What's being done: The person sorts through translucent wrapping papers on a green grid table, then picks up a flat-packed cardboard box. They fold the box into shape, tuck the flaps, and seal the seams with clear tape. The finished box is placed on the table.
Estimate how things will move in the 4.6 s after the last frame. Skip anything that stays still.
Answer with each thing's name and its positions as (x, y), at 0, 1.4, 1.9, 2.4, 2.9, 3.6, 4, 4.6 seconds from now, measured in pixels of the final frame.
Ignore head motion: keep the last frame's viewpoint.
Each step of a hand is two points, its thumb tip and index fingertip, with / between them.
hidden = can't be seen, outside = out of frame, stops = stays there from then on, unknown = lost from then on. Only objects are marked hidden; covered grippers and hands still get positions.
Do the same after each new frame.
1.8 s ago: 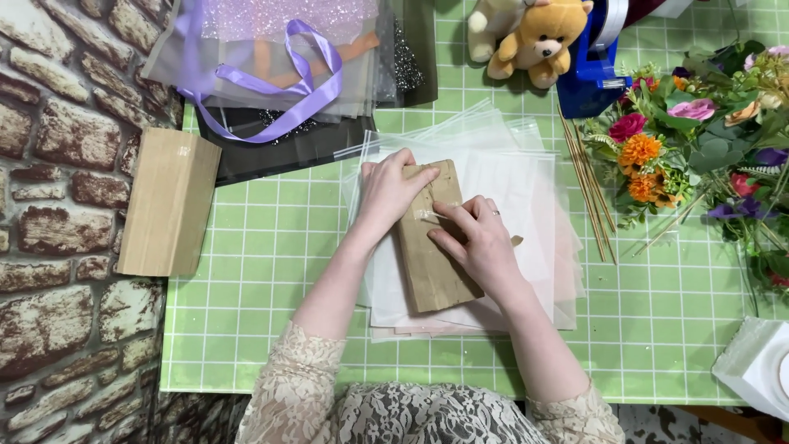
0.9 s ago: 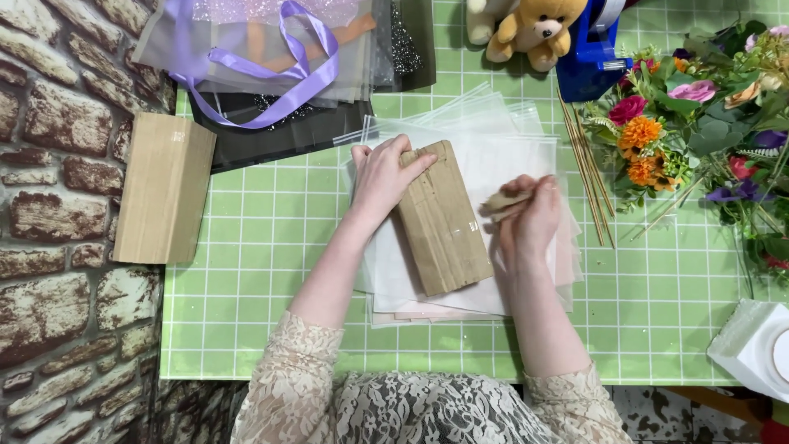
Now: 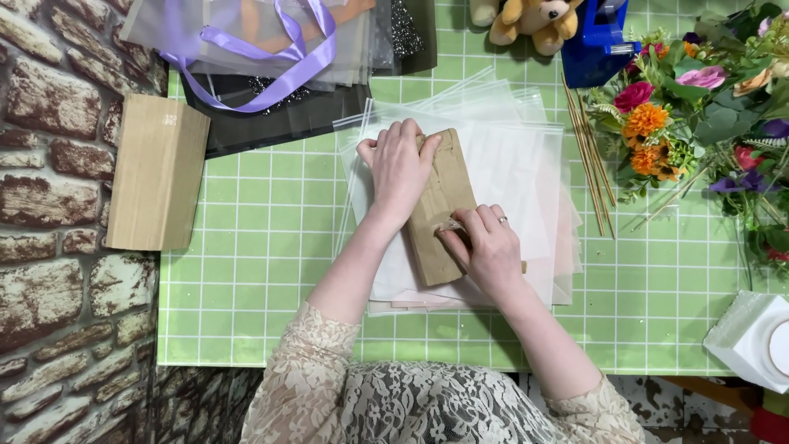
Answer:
brown cardboard wrap with printed inside: (440, 207) (444, 205) (443, 205) (452, 204) (451, 202) (464, 217) stops
crumpled strip of used tape: (454, 228) (460, 275) (466, 262) (419, 312) (415, 285) (465, 183) (494, 203) (464, 193)
left hand: (440, 139)/(418, 141) (448, 138)/(425, 137) (454, 139)/(428, 136) (463, 143)/(425, 139) (463, 144)/(428, 138) (466, 181)/(464, 178) (484, 209)/(492, 186) (449, 172)/(450, 172)
right hand: (442, 230)/(456, 219) (456, 273)/(457, 254) (462, 271)/(469, 272) (414, 304)/(422, 304) (445, 257)/(444, 263) (480, 186)/(470, 189) (480, 207)/(474, 204) (494, 203)/(509, 196)

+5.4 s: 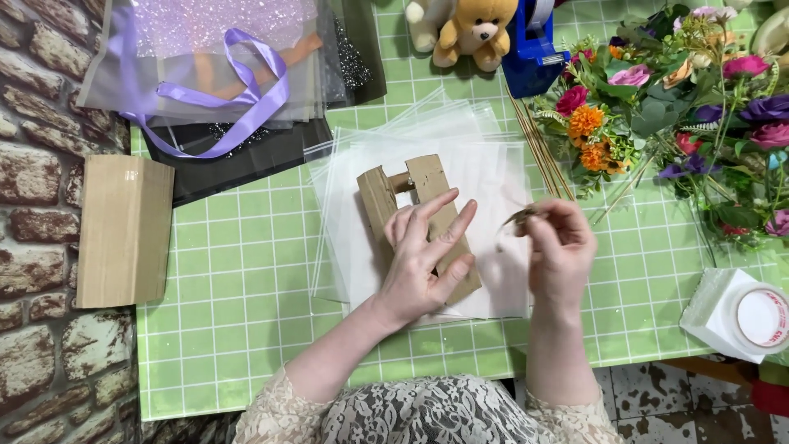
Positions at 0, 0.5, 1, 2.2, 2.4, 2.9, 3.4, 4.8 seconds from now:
brown cardboard wrap with printed inside: (419, 222) (419, 222) (421, 228) (390, 236) (385, 234) (380, 229) (381, 230) (376, 219)
white foam block: (404, 201) (404, 201) (404, 201) (404, 201) (373, 226) (369, 219) (368, 221) (385, 230)
crumpled strip of used tape: (521, 218) (634, 203) (621, 199) (647, 284) (651, 282) (653, 310) hidden (634, 305)
left hand: (475, 258)/(476, 208) (443, 248)/(448, 238) (434, 248)/(438, 240) (385, 269)/(366, 236) (353, 257)/(353, 227) (331, 231)/(349, 213) (337, 230)/(354, 216) (316, 198)/(343, 189)
right hand: (527, 216)/(536, 207) (618, 200)/(634, 197) (626, 200)/(620, 192) (662, 271)/(669, 278) (656, 277)/(665, 273) (687, 307)/(672, 298) (679, 314)/(670, 288) (469, 242)/(469, 207)

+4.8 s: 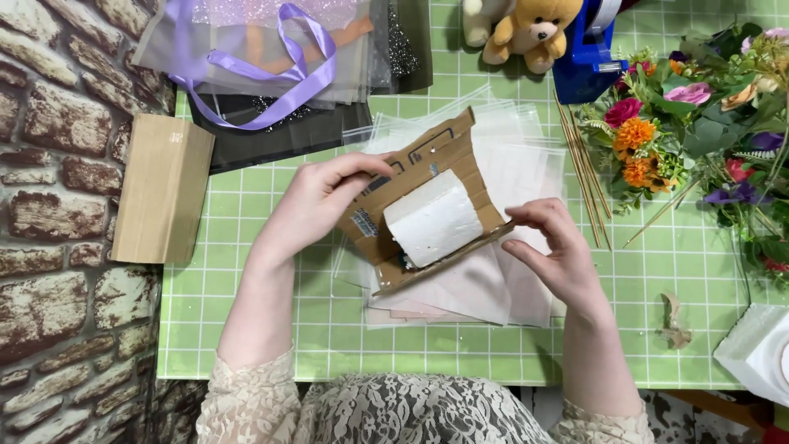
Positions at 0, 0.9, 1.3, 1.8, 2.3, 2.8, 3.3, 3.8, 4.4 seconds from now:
brown cardboard wrap with printed inside: (422, 207) (335, 263) (296, 337) (371, 241) (495, 99) (451, 166) (413, 185) stops
white foam block: (433, 218) (350, 238) (231, 283) (300, 206) (387, 115) (395, 129) (425, 153) (452, 189) (411, 182)
left hand: (363, 179)/(392, 173) (350, 291)/(336, 200) (214, 333)/(265, 202) (266, 262)/(302, 142) (351, 194)/(366, 92) (326, 141)/(385, 115) (411, 175)/(409, 150) (456, 256)/(433, 146) (328, 179)/(321, 153)
right hand: (505, 243)/(510, 208) (409, 286)/(397, 289) (359, 357)/(355, 352) (435, 257)/(412, 255) (551, 180)/(542, 180) (509, 221)/(499, 218) (523, 238)/(509, 212) (466, 252)/(469, 155) (446, 221)/(426, 138)

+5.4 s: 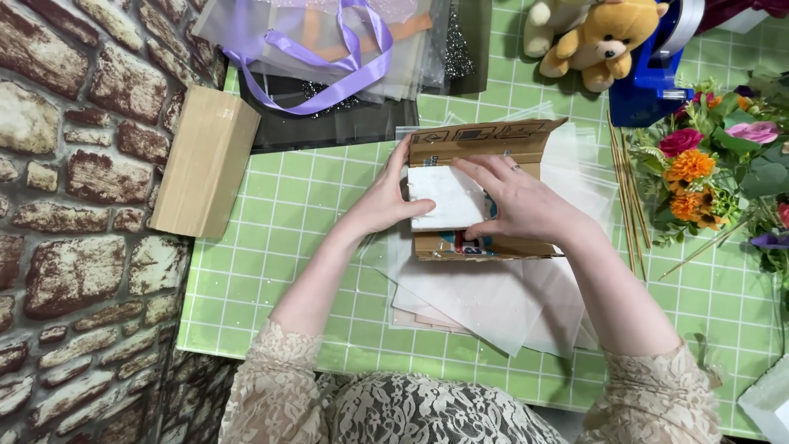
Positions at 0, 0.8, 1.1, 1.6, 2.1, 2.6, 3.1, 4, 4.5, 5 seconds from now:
brown cardboard wrap with printed inside: (481, 191) (489, 182) (483, 177) (479, 173) stops
white foam block: (446, 197) (449, 194) (446, 183) (449, 173) (448, 173) (446, 172) stops
left hand: (435, 211)/(410, 136) (428, 192)/(438, 160) (413, 209)/(439, 154) (446, 238)/(439, 153) (451, 228)/(424, 135) (450, 227)/(410, 131) (454, 209)/(423, 155) (455, 241)/(420, 155) (447, 216)/(422, 161) (439, 197)/(419, 163)
right hand: (463, 240)/(456, 170) (499, 251)/(502, 239) (490, 215)/(492, 211) (482, 186)/(493, 181) (474, 190)/(477, 150) (451, 196)/(455, 158) (450, 193)/(461, 159) (437, 185)/(445, 157) (434, 190)/(444, 152) (446, 157)/(452, 81)

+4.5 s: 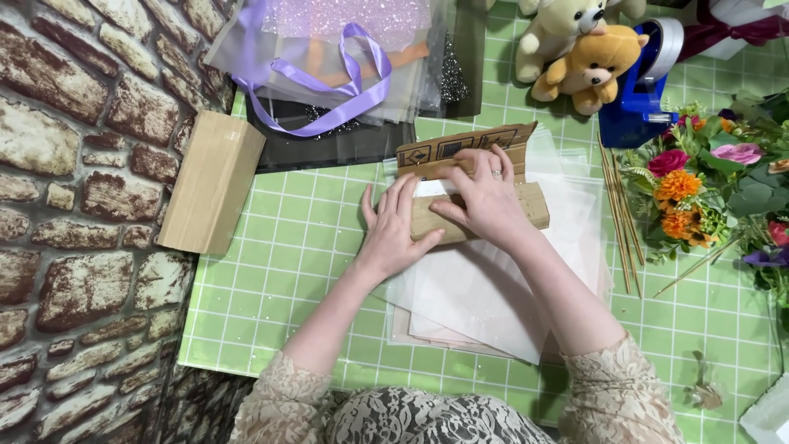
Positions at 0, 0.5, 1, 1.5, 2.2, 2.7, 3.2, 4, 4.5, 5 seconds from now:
brown cardboard wrap with printed inside: (471, 190) (468, 193) (470, 202) (480, 214) stops
left hand: (443, 234)/(418, 181) (435, 215)/(416, 182) (438, 215)/(413, 197) (444, 223)/(419, 175) (449, 230)/(424, 179) (454, 230)/(417, 181) (451, 237)/(412, 189) (443, 234)/(414, 190) (448, 227)/(427, 174) (436, 212)/(426, 187)
right hand: (430, 208)/(440, 173) (441, 177)/(445, 107) (466, 178)/(469, 177) (463, 255)/(460, 171) (464, 254)/(461, 183) (463, 253)/(463, 178) (463, 256)/(458, 185) (463, 257)/(458, 187) (462, 254)/(459, 190) (460, 249)/(454, 193)

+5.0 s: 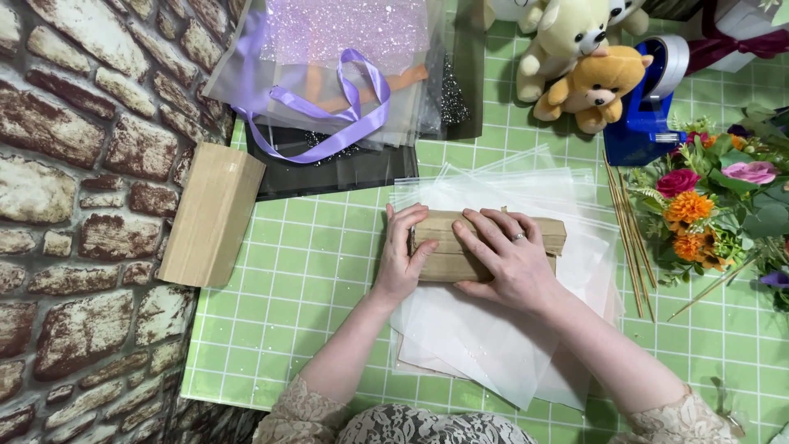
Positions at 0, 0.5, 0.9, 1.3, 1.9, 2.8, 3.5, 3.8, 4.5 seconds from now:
brown cardboard wrap with printed inside: (485, 248) (484, 242) (480, 241) (503, 204) (521, 299) (514, 305) (516, 227) stops
white foam block: hidden hidden hidden (469, 201) (523, 290) (489, 312) hidden hidden hidden
left hand: (438, 242)/(426, 215) (428, 228)/(428, 211) (419, 227)/(422, 208) (391, 221)/(403, 199) (498, 362)/(524, 255) (473, 345)/(513, 231) (479, 272)/(484, 198) (478, 268)/(487, 200) (481, 263)/(488, 202)
right hand: (462, 278)/(455, 224) (455, 276)/(453, 221) (436, 273)/(447, 219) (490, 257)/(526, 174) (571, 284)/(546, 206) (548, 367)/(505, 253) (476, 263)/(488, 201) (473, 260)/(489, 208) (485, 259)/(494, 213)

